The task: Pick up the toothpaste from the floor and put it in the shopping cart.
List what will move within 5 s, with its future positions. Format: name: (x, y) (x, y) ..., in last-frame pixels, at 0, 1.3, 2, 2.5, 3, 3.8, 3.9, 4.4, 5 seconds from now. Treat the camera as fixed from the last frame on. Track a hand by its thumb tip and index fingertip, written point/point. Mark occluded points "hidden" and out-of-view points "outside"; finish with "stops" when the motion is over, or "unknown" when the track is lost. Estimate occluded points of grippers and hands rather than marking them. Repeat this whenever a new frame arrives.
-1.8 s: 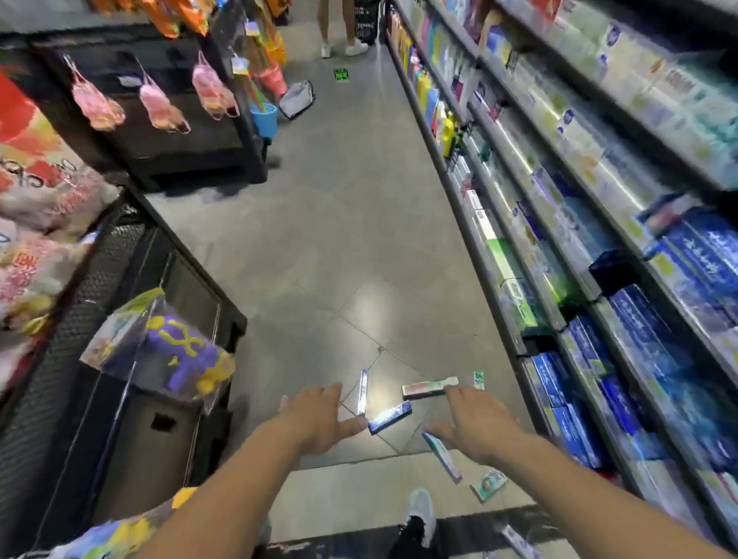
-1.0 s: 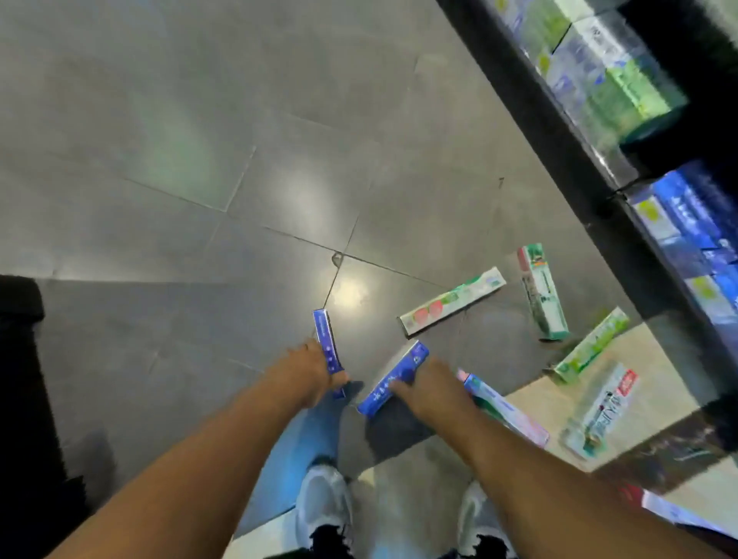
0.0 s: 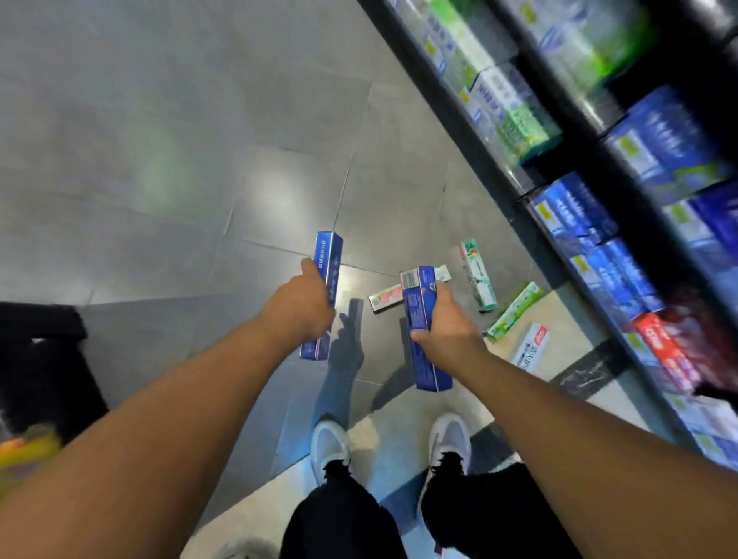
slim blue toothpaste box: (323, 295) hidden hidden hidden hidden hidden hidden outside outside
wide blue toothpaste box: (424, 328) hidden hidden hidden hidden hidden hidden outside outside

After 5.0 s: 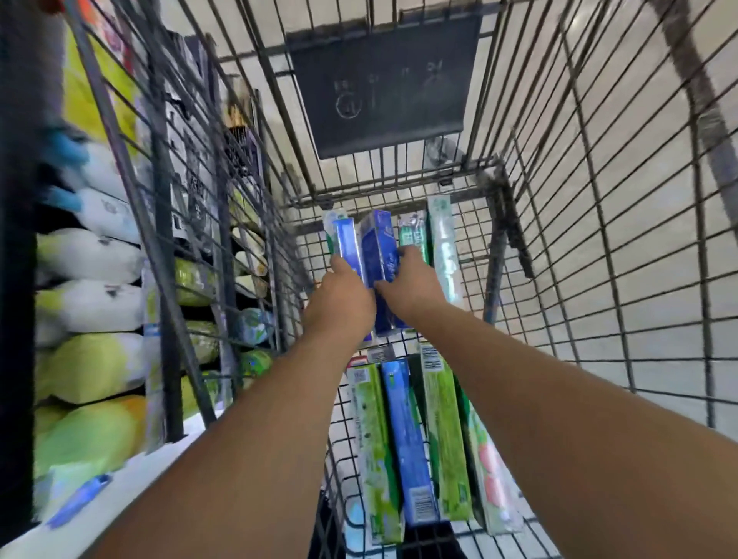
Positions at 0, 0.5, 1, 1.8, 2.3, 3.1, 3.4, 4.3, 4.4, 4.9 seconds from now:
left hand: (369, 288)/(335, 265) (361, 309)/(342, 307) unknown
right hand: (384, 285)/(396, 258) (393, 309)/(420, 275) unknown

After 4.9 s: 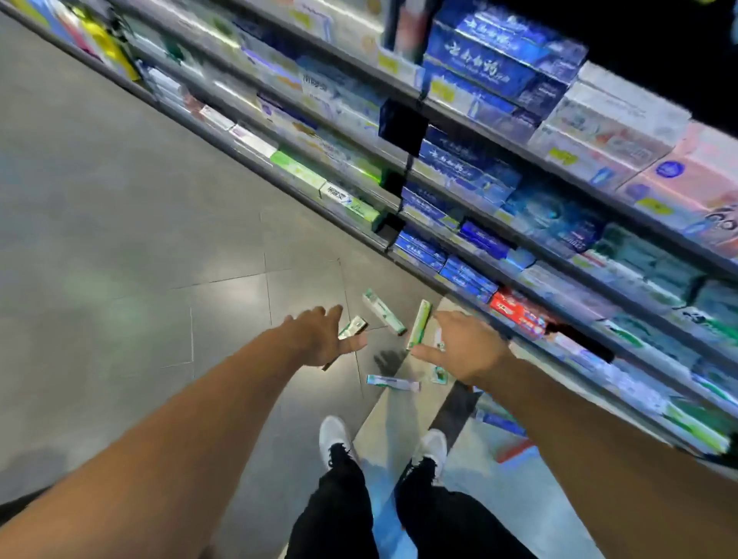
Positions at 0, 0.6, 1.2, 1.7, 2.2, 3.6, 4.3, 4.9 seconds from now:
white and green toothpaste box with pink peaches: (345, 339) (347, 338) (342, 333) (349, 276) (494, 257) outside outside outside
blue, green and pink Darlie toothpaste box: (393, 383) (391, 383) (401, 365) (455, 325) (638, 378) outside outside outside
left hand: (366, 336)/(336, 307) (356, 353)/(344, 333) (350, 332)/(346, 322) (367, 274)/(355, 245) (570, 281)/(563, 215) outside unknown
right hand: (410, 349)/(436, 321) (390, 387)/(396, 372) (400, 369)/(407, 361) (454, 327)/(475, 329) (691, 423)/(712, 434) unknown

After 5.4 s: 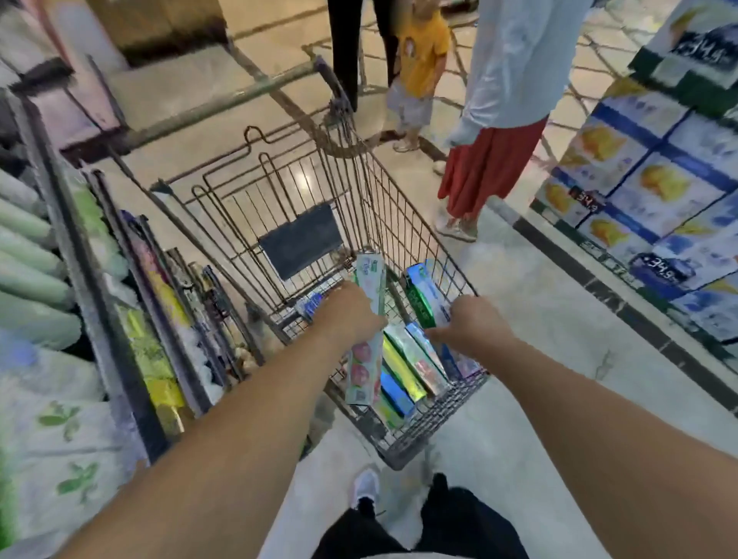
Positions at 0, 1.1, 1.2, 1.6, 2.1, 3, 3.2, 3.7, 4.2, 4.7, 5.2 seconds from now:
white and green toothpaste box with pink peaches: (366, 330) (378, 383) (378, 379) (381, 378) (381, 378) hidden hidden hidden hidden hidden hidden
blue, green and pink Darlie toothpaste box: (439, 322) (390, 366) (389, 363) (392, 359) (392, 359) hidden hidden hidden hidden hidden hidden
left hand: (391, 318)/(355, 302) (381, 356)/(356, 362) (378, 351)/(353, 357) (326, 346)/(305, 360) outside unknown
right hand: (425, 329)/(461, 329) (395, 361)/(406, 354) (398, 354)/(408, 350) (353, 318)/(360, 313) (298, 505)/(307, 473) unknown

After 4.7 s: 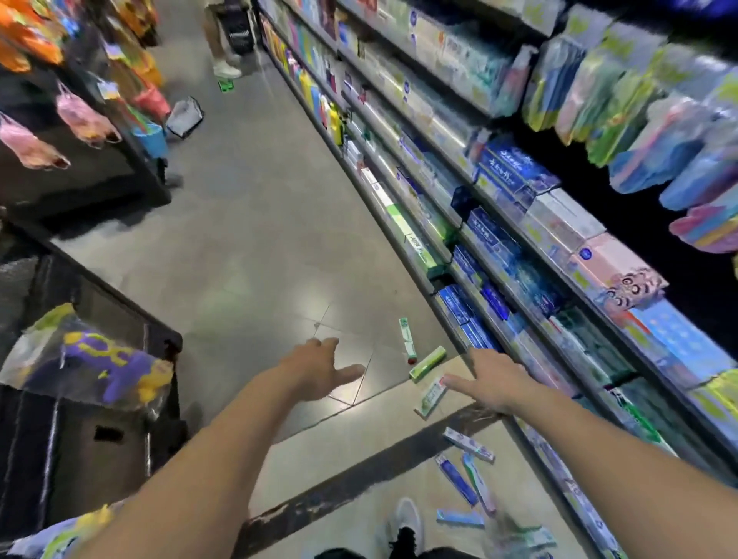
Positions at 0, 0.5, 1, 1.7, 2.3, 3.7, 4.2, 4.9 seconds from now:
teal and white toothpaste box: (407, 340) (407, 340) (407, 340) (408, 339) (405, 327) (648, 475) outside hidden
lime green Darlie toothpaste box: (428, 363) (428, 363) (428, 363) (427, 362) (426, 361) outside outside hidden
left hand: (362, 367)/(333, 337) (404, 265)/(394, 252) (430, 301)/(415, 292) (415, 339)/(403, 337) (410, 331)/(406, 326) (661, 502)/(658, 471) outside unknown
right hand: (440, 379)/(468, 362) (440, 288)/(478, 288) (448, 312)/(470, 326) (418, 361)/(426, 369) (419, 355)/(424, 369) outside outside unknown

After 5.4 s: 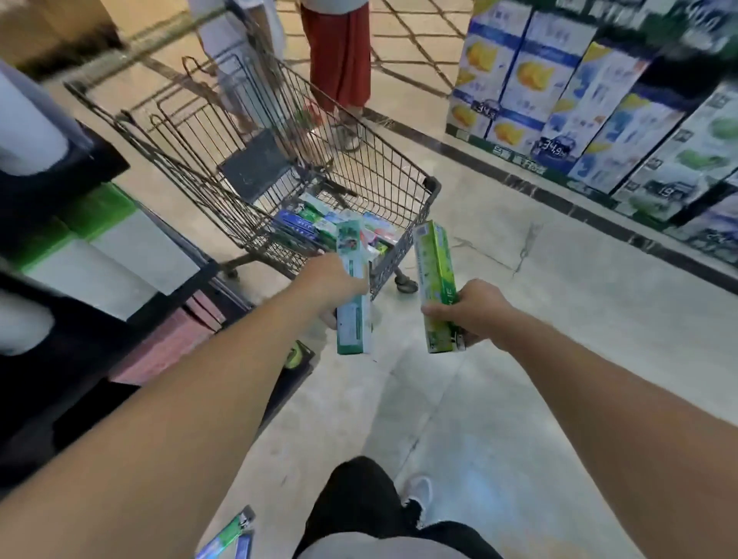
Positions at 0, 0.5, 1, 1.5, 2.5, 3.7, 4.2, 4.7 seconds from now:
teal and white toothpaste box: (353, 287) (332, 175) (339, 171) (379, 202) (382, 164) hidden hidden hidden
lime green Darlie toothpaste box: (438, 287) (397, 177) (375, 174) (388, 207) (393, 160) hidden hidden hidden
left hand: (366, 286)/(350, 285) (347, 182)/(330, 188) (350, 175)/(337, 185) (383, 202)/(366, 214) (317, 166)/(309, 192) outside outside outside
right hand: (417, 310)/(451, 313) (383, 182)/(409, 192) (376, 177)/(388, 178) (395, 202)/(400, 205) (358, 154)/(357, 150) outside/(288, 528) outside outside

